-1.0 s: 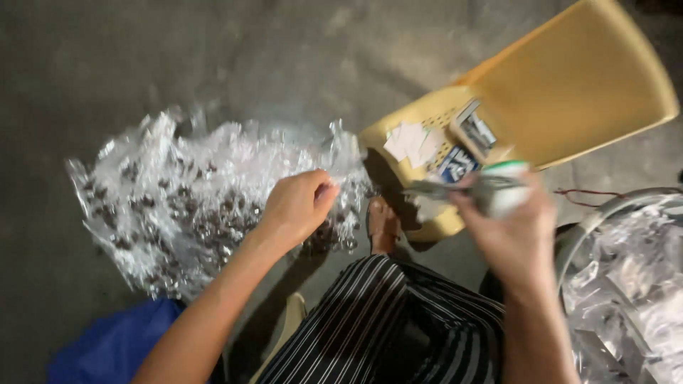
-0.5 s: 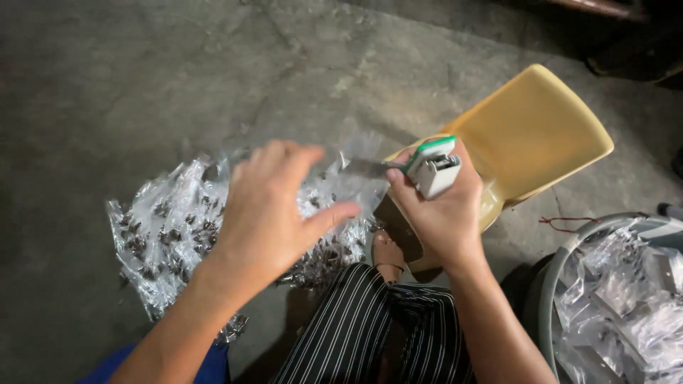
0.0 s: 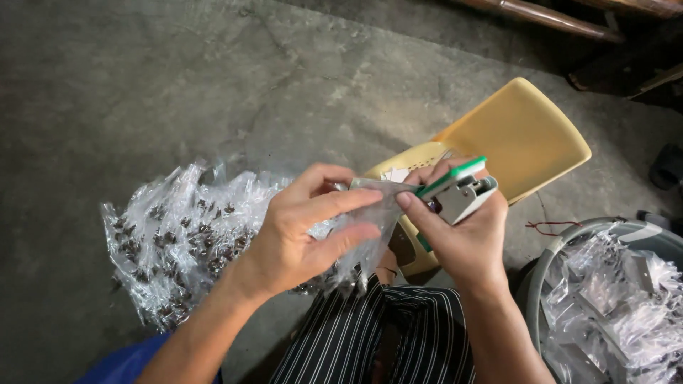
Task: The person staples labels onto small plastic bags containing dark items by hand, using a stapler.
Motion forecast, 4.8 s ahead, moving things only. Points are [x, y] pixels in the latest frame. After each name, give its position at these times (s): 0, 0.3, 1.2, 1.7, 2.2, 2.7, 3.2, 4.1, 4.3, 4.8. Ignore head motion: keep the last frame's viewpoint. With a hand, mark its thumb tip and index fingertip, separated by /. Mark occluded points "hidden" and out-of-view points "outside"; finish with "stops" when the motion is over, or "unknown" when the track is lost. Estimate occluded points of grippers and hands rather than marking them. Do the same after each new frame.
green and white stapler: [457, 192] [486, 190] [416, 178] [441, 185] [474, 206] [513, 224] [410, 205] [464, 214] [455, 211] [424, 175]
grey label with clear plastic bags attached: [368, 219] [359, 216] [372, 229] [361, 225] [405, 208] [442, 215] [359, 211] [379, 225] [372, 229] [368, 232]
small clear bag of dark items: hidden hidden hidden hidden hidden hidden [325, 161] [364, 261] [361, 280] [364, 269]
left hand: [368, 223]/[377, 196] [360, 201]/[357, 190] [383, 217]/[379, 210] [357, 221]/[353, 214] [343, 170]/[348, 164] [297, 228]/[295, 232] [326, 174]/[313, 178] [393, 243]/[403, 211] [380, 212]/[383, 199] [384, 234]/[373, 214]
right hand: [399, 195]/[426, 194] [441, 168]/[455, 167] [409, 154]/[412, 178] [454, 153]/[440, 165] [429, 201]/[453, 190] [474, 219]/[501, 211] [378, 212]/[393, 201] [408, 216]/[439, 206] [413, 197]/[436, 196] [409, 150]/[415, 182]

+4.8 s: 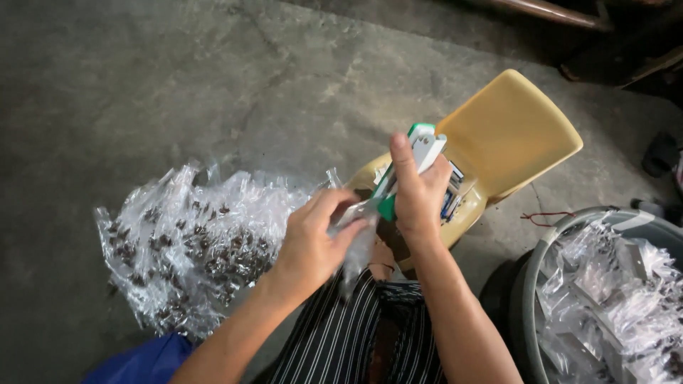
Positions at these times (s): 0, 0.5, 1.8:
green and white stapler: [411, 165] [414, 181] [403, 212]
grey label with clear plastic bags attached: [357, 224] [348, 226] [357, 203]
left hand: [374, 225]/[361, 206] [360, 226]/[342, 214] [380, 242]/[343, 187]
right hand: [396, 141]/[403, 173] [435, 139]/[411, 162] [371, 214]/[389, 199]

